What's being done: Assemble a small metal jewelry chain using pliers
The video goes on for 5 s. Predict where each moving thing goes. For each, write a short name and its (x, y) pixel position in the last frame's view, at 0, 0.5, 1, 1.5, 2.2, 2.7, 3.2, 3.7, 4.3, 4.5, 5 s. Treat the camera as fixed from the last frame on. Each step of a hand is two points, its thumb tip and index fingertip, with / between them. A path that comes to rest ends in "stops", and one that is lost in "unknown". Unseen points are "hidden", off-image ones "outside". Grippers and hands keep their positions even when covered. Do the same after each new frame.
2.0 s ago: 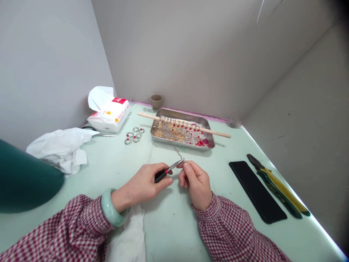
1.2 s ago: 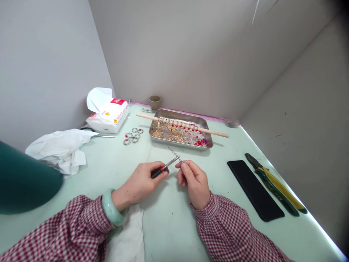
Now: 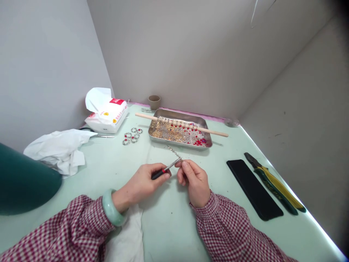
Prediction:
small pliers with black and red handles: (164, 171) (165, 171) (166, 171) (165, 172) (166, 171) (166, 172) (166, 172) (164, 173) (164, 173) (165, 175) (165, 184)
small silver jewelry chain: (176, 154) (176, 153) (174, 154) (173, 155) (178, 152) (178, 151) (176, 153) (174, 155) (176, 155) (177, 157) (186, 168)
left hand: (170, 175)/(168, 181) (171, 177)/(168, 181) (172, 177)/(167, 182) (170, 175)/(165, 182) (172, 178)/(166, 181) (172, 180)/(167, 181) (171, 180)/(167, 182) (168, 176)/(167, 181) (168, 178)/(168, 183) (168, 180)/(170, 184) (171, 194)/(173, 194)
right hand: (184, 162)/(176, 167) (185, 163)/(177, 165) (183, 164)/(175, 168) (182, 165)/(175, 172) (185, 162)/(177, 169) (186, 160)/(178, 169) (184, 161)/(178, 171) (181, 163)/(176, 173) (185, 162)/(177, 173) (193, 156)/(180, 164) (186, 163)/(185, 172)

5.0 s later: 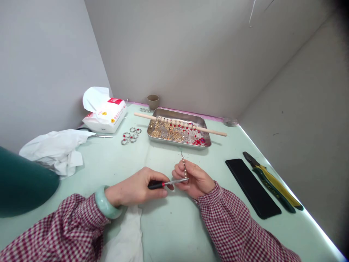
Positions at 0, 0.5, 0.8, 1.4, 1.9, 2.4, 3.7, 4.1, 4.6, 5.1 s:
small pliers with black and red handles: (163, 184) (162, 173) (162, 174) (161, 174) (161, 177) stops
small silver jewelry chain: (185, 167) (189, 159) (184, 162) (183, 162) (183, 165) (185, 169) (185, 167) stops
left hand: (169, 194)/(171, 194) (165, 182)/(166, 180) (166, 182)/(166, 180) (165, 181)/(165, 180) (166, 183)/(168, 185) (168, 187)/(171, 187) stops
right hand: (185, 162)/(183, 172) (188, 156)/(188, 157) (184, 159)/(185, 159) (183, 160)/(183, 164) (182, 162)/(182, 169) (184, 164)/(183, 171) (185, 161)/(185, 169) (183, 163)/(182, 168) stops

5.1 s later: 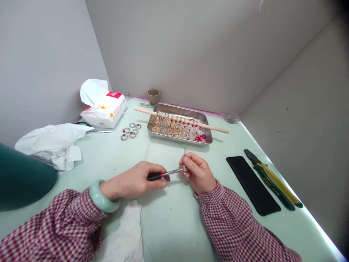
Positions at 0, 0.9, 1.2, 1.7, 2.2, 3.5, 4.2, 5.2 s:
small silver jewelry chain: (184, 162) (185, 171) (184, 171) (186, 170) (186, 171) (186, 179) (189, 180) (185, 181)
left hand: (167, 184)/(169, 184) (166, 189)/(171, 189) stops
right hand: (183, 158)/(181, 164) (180, 160)/(182, 171) (180, 161)/(182, 169) (182, 160)/(185, 170) (182, 160)/(185, 169) (182, 158)/(182, 167) (184, 158)/(185, 168) (181, 160)/(180, 167)

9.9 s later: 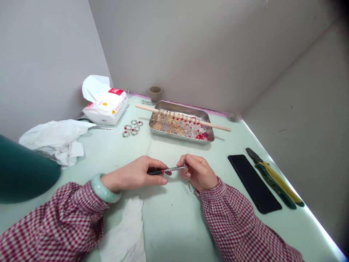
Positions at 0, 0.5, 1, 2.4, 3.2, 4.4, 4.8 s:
small pliers with black and red handles: (163, 171) (162, 173) (163, 172) (163, 164) (162, 162) (161, 159) (161, 159)
small silver jewelry chain: (189, 181) (187, 183) (189, 181) (187, 168) (187, 163) (182, 157) (183, 154)
left hand: (168, 181)/(170, 180) (168, 183)/(169, 182) (168, 180)/(171, 179) (170, 172)/(171, 171) (170, 170)/(173, 167) (164, 166)/(169, 162) (168, 166)/(171, 161)
right hand: (185, 155)/(178, 165) (182, 159)/(180, 165) (181, 159)/(179, 167) (188, 150)/(202, 130) (198, 157)/(194, 169) (185, 161)/(185, 167) (186, 159)/(187, 166)

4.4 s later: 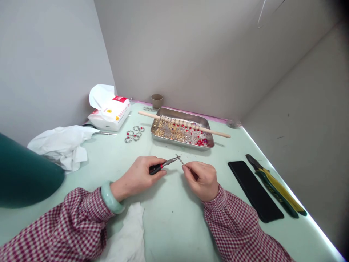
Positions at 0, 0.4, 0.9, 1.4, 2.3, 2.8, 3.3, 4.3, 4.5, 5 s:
left hand: (165, 172)/(170, 168) (169, 172)/(172, 167) (169, 171)/(173, 168) (167, 171)/(170, 167) (166, 172)/(167, 170) (166, 172)/(166, 171) (168, 177)/(169, 171) (170, 174)/(173, 174) (171, 178)/(172, 174) (170, 175)/(172, 176)

